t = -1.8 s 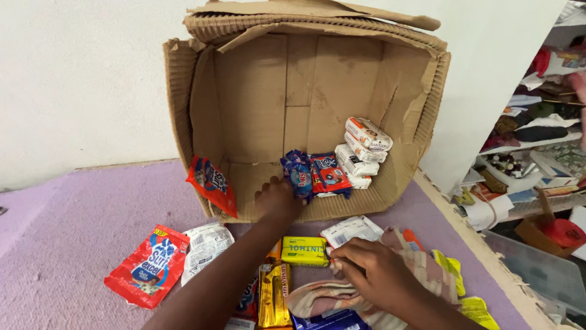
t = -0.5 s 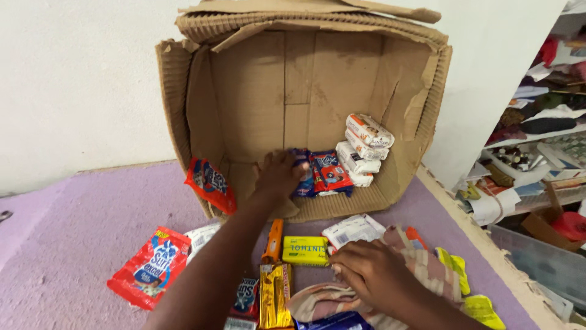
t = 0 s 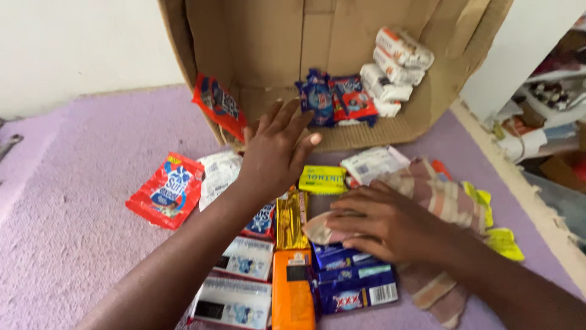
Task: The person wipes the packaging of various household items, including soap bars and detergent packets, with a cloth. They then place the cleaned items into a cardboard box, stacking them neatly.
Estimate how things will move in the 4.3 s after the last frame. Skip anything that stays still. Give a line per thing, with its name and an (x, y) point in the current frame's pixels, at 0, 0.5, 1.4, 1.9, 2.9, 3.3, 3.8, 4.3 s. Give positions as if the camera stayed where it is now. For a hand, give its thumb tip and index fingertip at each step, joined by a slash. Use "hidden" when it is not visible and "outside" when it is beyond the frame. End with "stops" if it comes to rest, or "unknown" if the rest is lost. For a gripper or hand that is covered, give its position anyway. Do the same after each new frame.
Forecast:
striped pink and beige cloth: (435, 215) (437, 227) (440, 221) (432, 254) (439, 224) (440, 223) (441, 239) (444, 225)
blue XXX detergent bar: (357, 291) (357, 291) (384, 263) (337, 187) (331, 184) (330, 184) (345, 199) (343, 198)
left hand: (315, 140)/(308, 114) (326, 173)/(318, 161) (370, 287)/(363, 243) (321, 176)/(339, 167) (293, 160)/(338, 165) (291, 157)/(340, 164) (317, 167)/(354, 176) (308, 166)/(349, 173)
right hand: (351, 245)/(334, 225) (430, 143)/(418, 126) (433, 141)/(427, 122) (398, 169)/(393, 143) (342, 231)/(330, 212) (348, 223)/(341, 209) (365, 191)/(360, 175) (350, 218)/(337, 200)

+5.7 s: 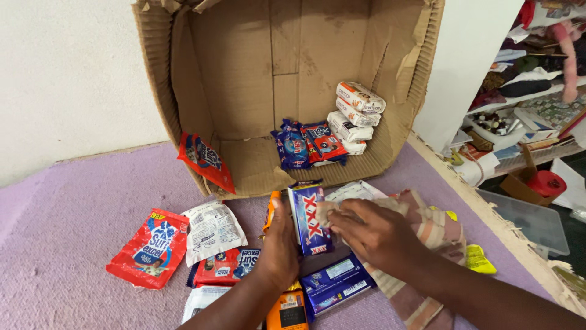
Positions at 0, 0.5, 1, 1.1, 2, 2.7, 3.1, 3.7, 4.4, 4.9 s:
striped pink and beige cloth: (421, 252) (416, 240) (422, 257) (421, 257) (420, 240) (416, 239) (412, 235) (419, 243) (416, 240) (423, 243)
blue XXX detergent bar: (311, 220) (309, 217) (330, 232) (331, 232) (320, 228) (319, 234) stops
left hand: (275, 202)/(310, 196) (277, 198)/(323, 204) (300, 208)/(338, 205) (300, 208)/(339, 205) (294, 207)/(322, 193) (299, 207)/(325, 191) (297, 206)/(323, 195) (298, 206)/(328, 196) (299, 206)/(333, 206) (290, 201)/(331, 220)
right hand: (339, 235)/(332, 218) (331, 257)/(324, 245) (345, 221)/(340, 205) (344, 225)/(336, 207) (338, 252)/(319, 237) (337, 257)/(314, 241) (339, 284)/(322, 274) (340, 247)/(322, 228) (338, 256)/(314, 243) (337, 249)/(322, 230)

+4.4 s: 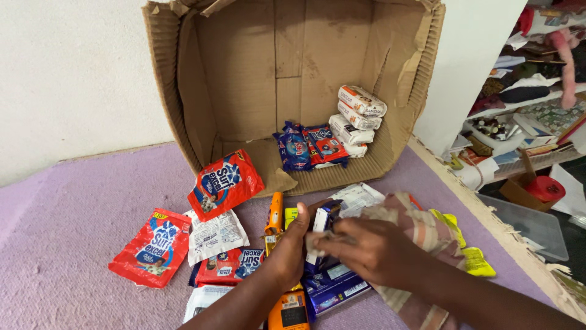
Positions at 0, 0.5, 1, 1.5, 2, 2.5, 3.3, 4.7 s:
striped pink and beige cloth: (417, 240) (424, 243) (414, 234) (416, 266) (416, 237) (415, 280) (414, 234) (408, 234)
blue XXX detergent bar: (321, 235) (321, 237) (307, 227) (324, 239) (321, 236) (319, 235) (299, 219) (316, 229)
left hand: (301, 206)/(334, 207) (292, 201)/(332, 220) (278, 199)/(317, 202) (307, 206)/(329, 208) (305, 204)/(324, 210) (316, 214)/(322, 210) (276, 199)/(287, 187) (290, 206)/(322, 212)
right hand: (339, 255)/(316, 242) (339, 249)/(323, 230) (339, 262)/(321, 255) (350, 229)/(335, 209) (344, 264)/(329, 256) (356, 236)/(343, 226) (344, 266)/(330, 250) (341, 278)/(322, 264)

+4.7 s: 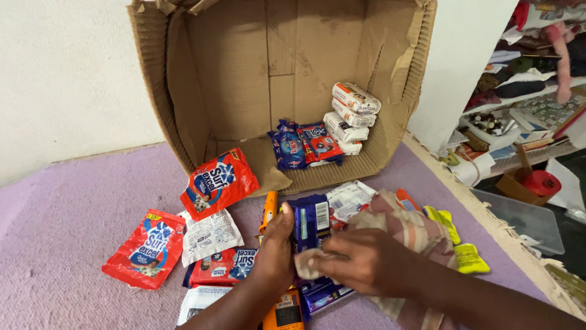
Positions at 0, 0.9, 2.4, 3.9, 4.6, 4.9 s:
striped pink and beige cloth: (403, 234) (406, 234) (411, 276) (433, 228) (436, 220) (434, 220)
blue XXX detergent bar: (311, 229) (318, 241) (324, 240) (330, 200) (290, 138) (288, 141)
left hand: (284, 206)/(317, 212) (292, 206)/(330, 219) (321, 215)/(335, 211) (340, 233)/(323, 191) (291, 150)/(286, 137) (286, 148)/(280, 144)
right hand: (336, 278)/(316, 264) (350, 289)/(334, 279) (350, 213)/(343, 198) (347, 213)/(341, 193) (352, 212)/(344, 195) (349, 218)/(343, 204)

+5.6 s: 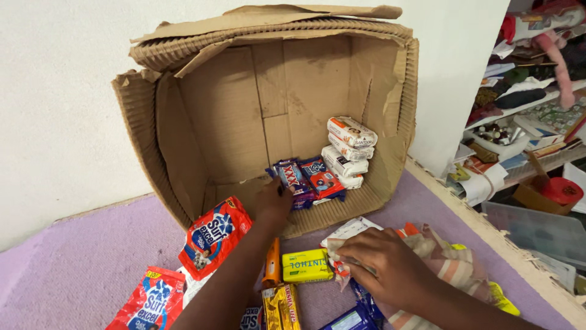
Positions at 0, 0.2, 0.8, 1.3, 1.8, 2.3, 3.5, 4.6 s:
striped pink and beige cloth: (440, 264) (440, 263) (420, 311) (439, 283) (449, 284) (412, 298) (414, 276) (409, 271)
blue XXX detergent bar: (348, 321) (348, 321) (348, 321) outside (362, 325) (323, 266) (322, 257) (313, 253)
left hand: (294, 188)/(281, 178) (294, 188)/(283, 180) (322, 242)/(319, 214) outside/(335, 321) outside/(336, 320) (320, 260)/(333, 265) (303, 251)/(324, 249) (292, 247)/(318, 244)
right hand: (350, 269)/(342, 255) (350, 268)/(343, 255) (362, 261)/(344, 240) (409, 209)/(403, 200) (419, 206)/(415, 195) (374, 228)/(371, 214) (333, 297)/(317, 280) (338, 296)/(321, 280)

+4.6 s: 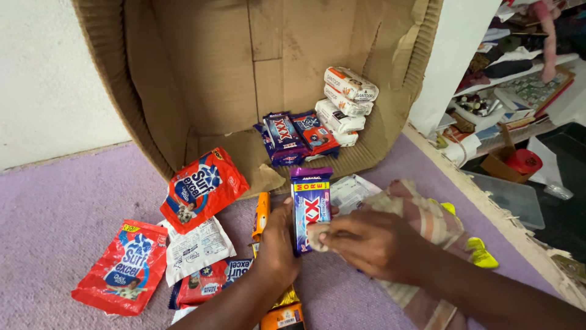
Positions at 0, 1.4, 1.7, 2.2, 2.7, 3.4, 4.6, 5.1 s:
striped pink and beige cloth: (417, 229) (428, 234) (428, 253) (412, 235) (428, 250) (419, 236) (420, 237) (425, 265)
blue XXX detergent bar: (311, 211) (332, 222) (333, 228) (326, 218) (325, 221) (314, 215) (312, 211) (329, 225)
left hand: (288, 204)/(315, 202) (315, 208)/(338, 213) (322, 210)/(344, 218) (296, 203)/(340, 215) (309, 207)/(322, 184) (290, 201)/(341, 211) (288, 203)/(313, 187) (320, 213)/(334, 202)
right hand: (340, 253)/(324, 238) (342, 245)/(332, 232) (355, 216)/(354, 202) (334, 271)/(319, 261) (348, 226)/(339, 206) (336, 264)/(319, 251) (340, 260)/(322, 246) (353, 215)/(346, 196)

